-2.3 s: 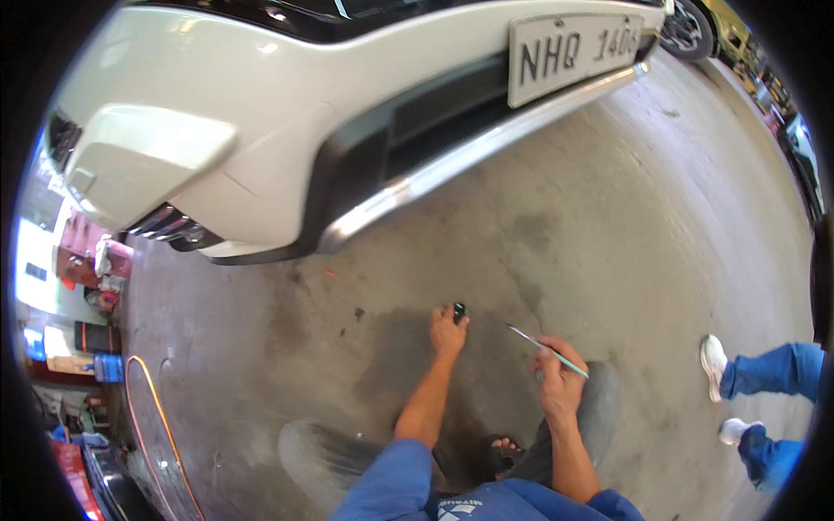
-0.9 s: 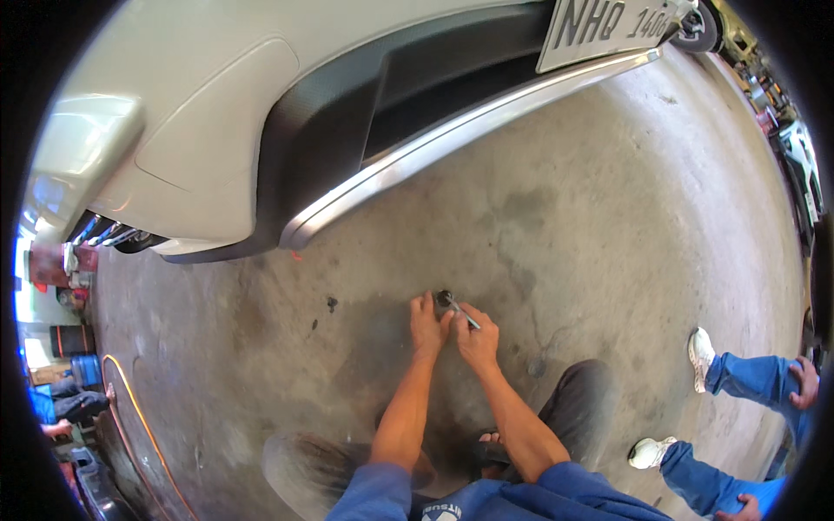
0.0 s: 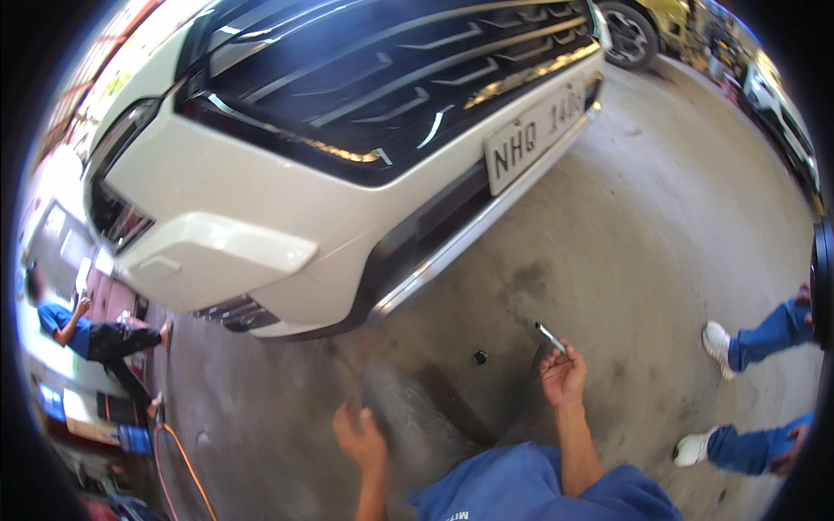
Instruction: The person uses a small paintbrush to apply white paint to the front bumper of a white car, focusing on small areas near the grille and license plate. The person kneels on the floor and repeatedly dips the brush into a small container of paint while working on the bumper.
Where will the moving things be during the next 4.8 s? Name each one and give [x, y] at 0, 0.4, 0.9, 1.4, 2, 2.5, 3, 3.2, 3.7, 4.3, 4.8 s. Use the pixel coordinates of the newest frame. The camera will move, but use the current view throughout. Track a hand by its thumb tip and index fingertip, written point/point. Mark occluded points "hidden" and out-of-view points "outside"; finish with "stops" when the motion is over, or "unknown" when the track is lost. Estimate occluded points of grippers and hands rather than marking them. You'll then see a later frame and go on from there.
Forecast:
small paintbrush with mint-green handle: [553, 340] [578, 332] [465, 312] [442, 284] [431, 284] [436, 277] [445, 261] [449, 259] [439, 269] [442, 264] [435, 269]
left hand: [365, 417]/[345, 409] [387, 435]/[381, 435] [448, 340]/[453, 314] [430, 295]/[442, 267] [444, 288]/[431, 287] [441, 283]/[432, 282] [436, 288]/[437, 276] [433, 286]/[435, 274] [434, 286]/[432, 281] stops
right hand: [568, 344]/[562, 341] [576, 330]/[578, 323] [452, 305]/[459, 293] [423, 279]/[423, 267] [418, 274]/[416, 264] [421, 269]/[422, 259] [429, 255]/[430, 249] [432, 253]/[434, 247] [422, 259]/[422, 254] [423, 252]/[423, 251] [415, 260]/[415, 254]

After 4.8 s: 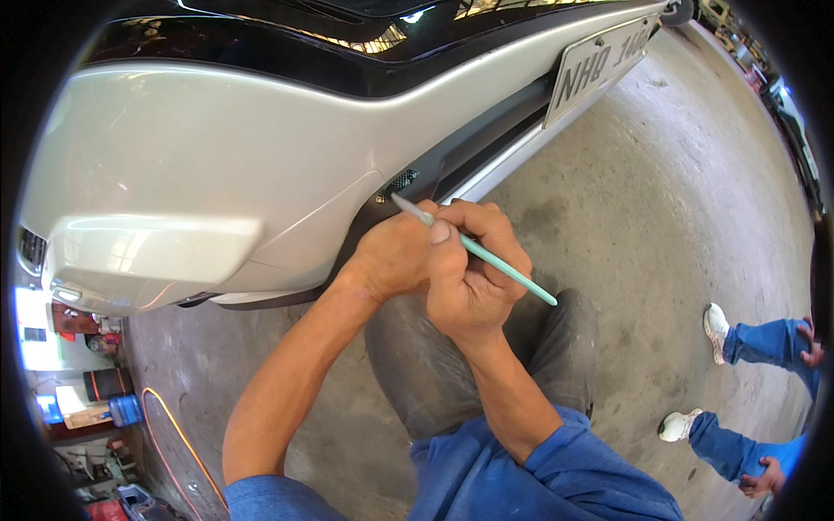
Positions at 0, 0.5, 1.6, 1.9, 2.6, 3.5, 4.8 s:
small paintbrush with mint-green handle: [474, 247] [455, 261] [447, 260] [452, 272] [664, 320] [433, 269] [412, 272]
left hand: [457, 248]/[443, 249] [449, 253]/[436, 244] [445, 248]/[434, 244] [435, 256]/[441, 236] [442, 255]/[443, 234] [423, 254]/[410, 249] [410, 246]/[410, 239]
right hand: [440, 229]/[440, 219] [419, 235]/[420, 230] [415, 235]/[412, 230] [425, 251]/[421, 243] [656, 310]/[662, 286] [400, 249]/[402, 244] [387, 248]/[385, 242]

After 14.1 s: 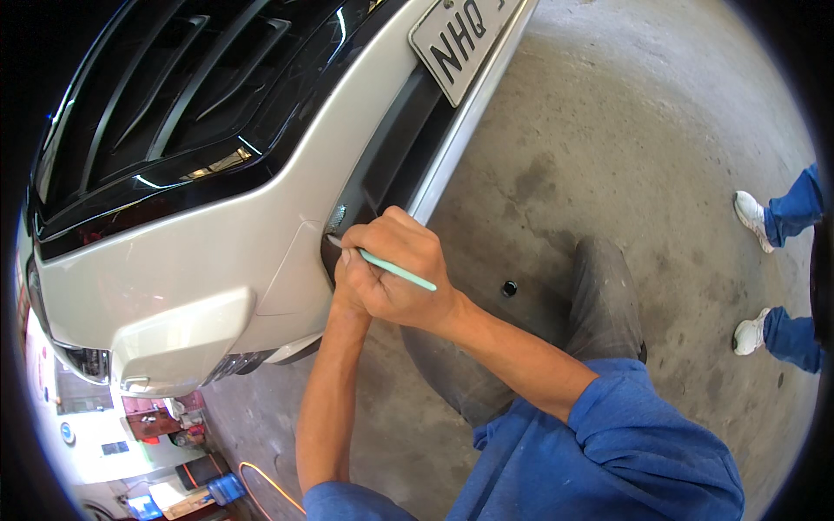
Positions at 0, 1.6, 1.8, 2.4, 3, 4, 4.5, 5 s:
small paintbrush with mint-green handle: [382, 263] [392, 258] [392, 250] [393, 246] [396, 242] [408, 238] [396, 257] [399, 256]
left hand: [396, 245]/[398, 246] [394, 250]/[402, 248] [393, 244]/[401, 242] [397, 243]/[401, 237] [384, 237]/[394, 231] [402, 240]/[398, 235] [409, 245]/[414, 241] [411, 248]/[412, 248]
right hand: [351, 255]/[350, 250] [359, 246]/[359, 239] [359, 239]/[359, 233] [363, 234]/[360, 227] [365, 229]/[362, 222] [375, 222]/[376, 212] [375, 243]/[365, 230] [375, 246]/[365, 233]

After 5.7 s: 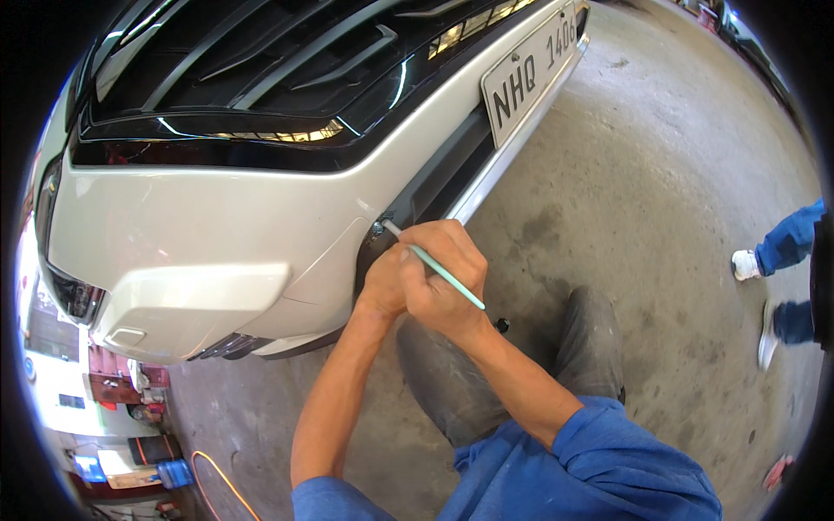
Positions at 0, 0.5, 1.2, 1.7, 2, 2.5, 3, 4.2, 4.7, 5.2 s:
small paintbrush with mint-green handle: [434, 264] [437, 261] [435, 262] [437, 258] [439, 257] [441, 253] [443, 252] [447, 250] [443, 257] [445, 250]
right hand: [414, 253]/[407, 239] [418, 251]/[411, 237] [416, 250]/[408, 236] [419, 247]/[411, 231] [421, 246]/[413, 230] [421, 243]/[416, 226] stops

